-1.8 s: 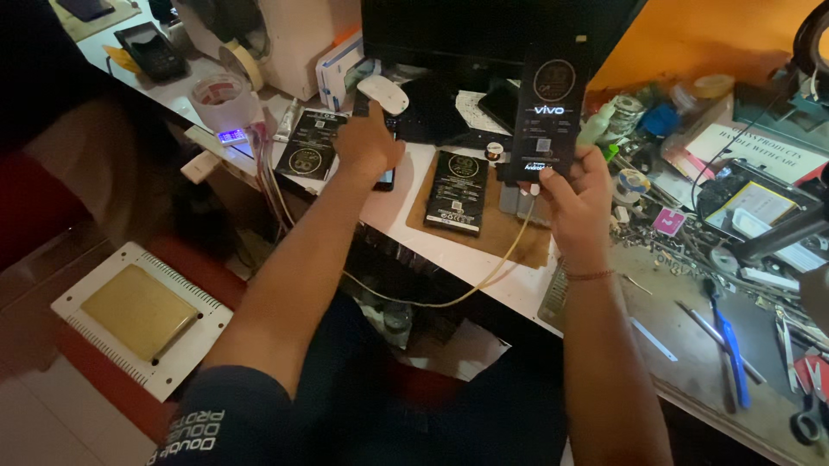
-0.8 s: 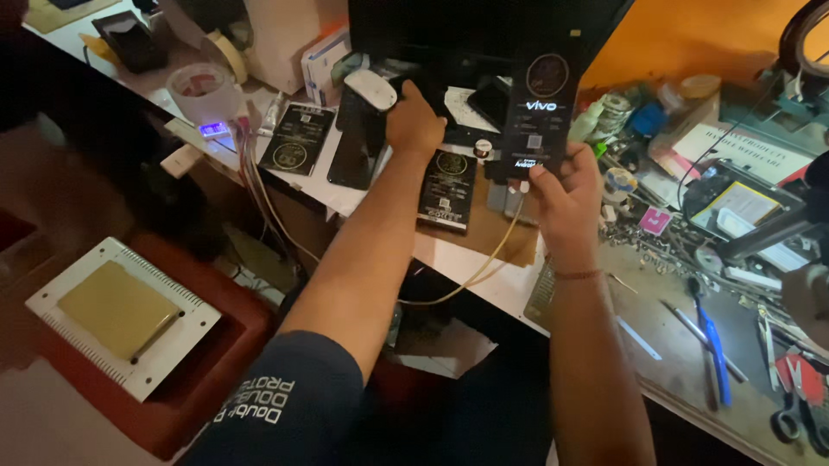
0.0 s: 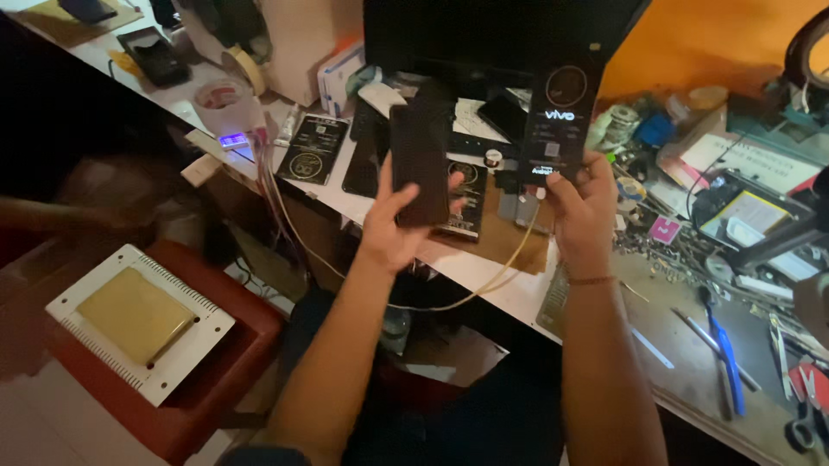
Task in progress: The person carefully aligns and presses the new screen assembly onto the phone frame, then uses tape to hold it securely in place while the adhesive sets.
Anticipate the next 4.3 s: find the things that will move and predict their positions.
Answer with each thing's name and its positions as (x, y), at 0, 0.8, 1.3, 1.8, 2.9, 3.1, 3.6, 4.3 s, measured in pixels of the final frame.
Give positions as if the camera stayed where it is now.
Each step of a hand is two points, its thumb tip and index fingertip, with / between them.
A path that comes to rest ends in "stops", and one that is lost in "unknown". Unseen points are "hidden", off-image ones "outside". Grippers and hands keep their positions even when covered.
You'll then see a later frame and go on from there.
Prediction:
black smartphone in a dark case: (420, 166) (433, 202) (433, 206) (430, 206) (428, 208) (428, 166) (457, 121) (461, 124)
left hand: (419, 194)/(400, 153) (399, 208)/(443, 189) (396, 214)/(433, 184) (394, 214)/(434, 188) (395, 208)/(447, 194) (405, 156)/(444, 157) (441, 111)/(435, 109) (445, 102)/(422, 95)

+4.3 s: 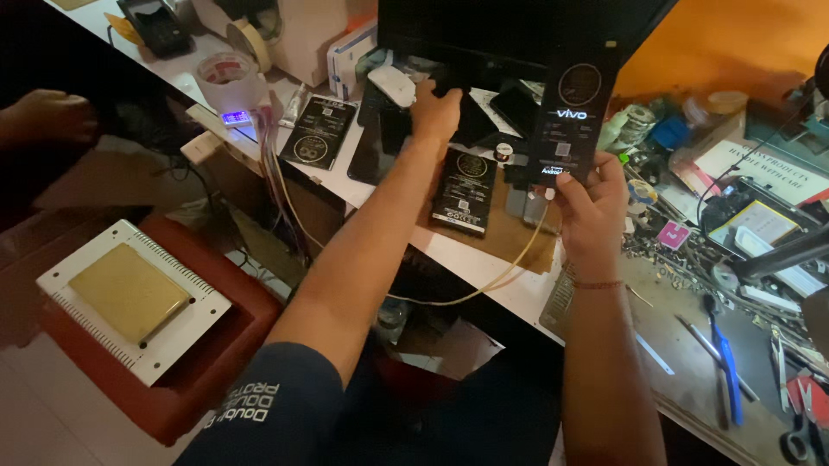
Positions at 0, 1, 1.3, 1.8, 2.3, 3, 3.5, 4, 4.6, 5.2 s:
vivo phone with new screen assembly: (571, 118) (566, 122) (566, 120) (570, 122) (561, 122) (537, 206) (510, 213) (514, 197) (525, 196) (523, 196)
left hand: (457, 95)/(433, 87) (417, 364)/(414, 360) (422, 367)/(419, 355) (425, 365)/(418, 352) (432, 377)/(433, 368) (447, 342)/(457, 340) (486, 255)/(486, 244) (496, 238)/(494, 232) (492, 262)/(487, 228) (494, 262)/(486, 235)
right hand: (564, 179)/(578, 166) (563, 182)/(576, 166) (557, 181)/(575, 166) (564, 180)/(578, 164) (556, 182)/(569, 167) (524, 269)/(537, 256) (508, 276)/(520, 259) (510, 253)/(521, 233) (518, 257)/(533, 238) (513, 254)/(526, 239)

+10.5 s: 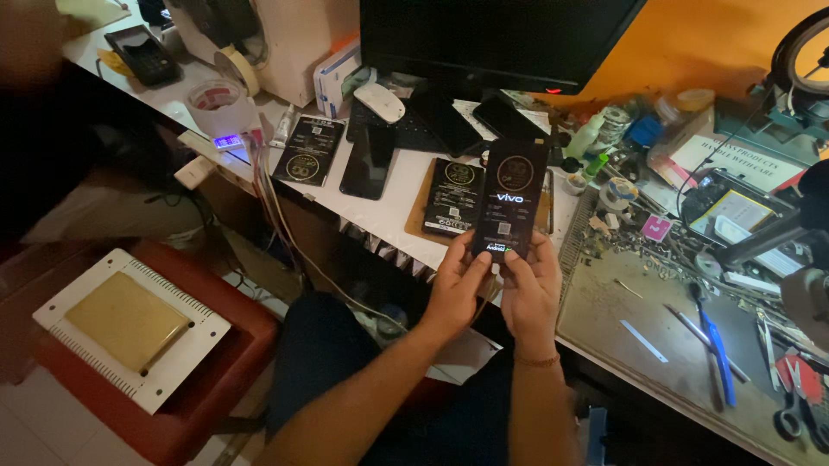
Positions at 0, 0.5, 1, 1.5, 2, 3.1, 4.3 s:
left hand: (485, 263)/(482, 239) (487, 263)/(486, 240) (486, 264)/(487, 241) (485, 263)/(485, 238) (485, 263)/(484, 240) (487, 265)/(485, 242) (503, 177)/(503, 164)

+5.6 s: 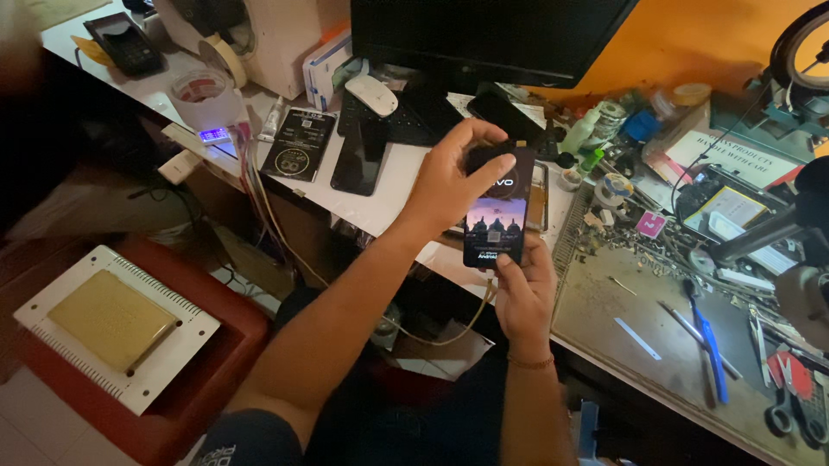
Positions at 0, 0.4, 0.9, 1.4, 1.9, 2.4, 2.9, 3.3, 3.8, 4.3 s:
left hand: (514, 170)/(505, 144) (415, 204)/(413, 190) (415, 393)/(420, 386) (413, 379)/(418, 373) (413, 379)/(417, 373) (413, 378)/(417, 373) (416, 384)/(420, 379) (476, 234)/(481, 203) (524, 152)/(544, 125) (512, 209)/(529, 200)

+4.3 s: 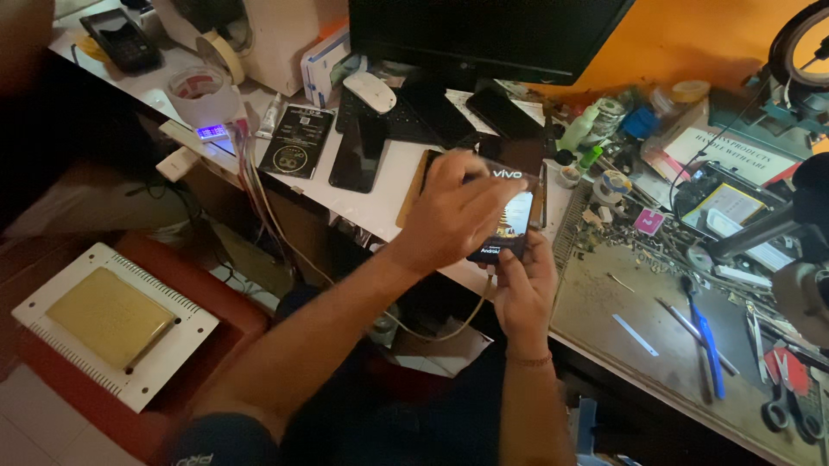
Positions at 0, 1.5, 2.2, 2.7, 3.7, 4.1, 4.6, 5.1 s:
left hand: (511, 206)/(528, 196) (488, 312)/(479, 289) outside outside outside (518, 342)/(527, 320) (522, 156)/(506, 145) (537, 134)/(503, 143)

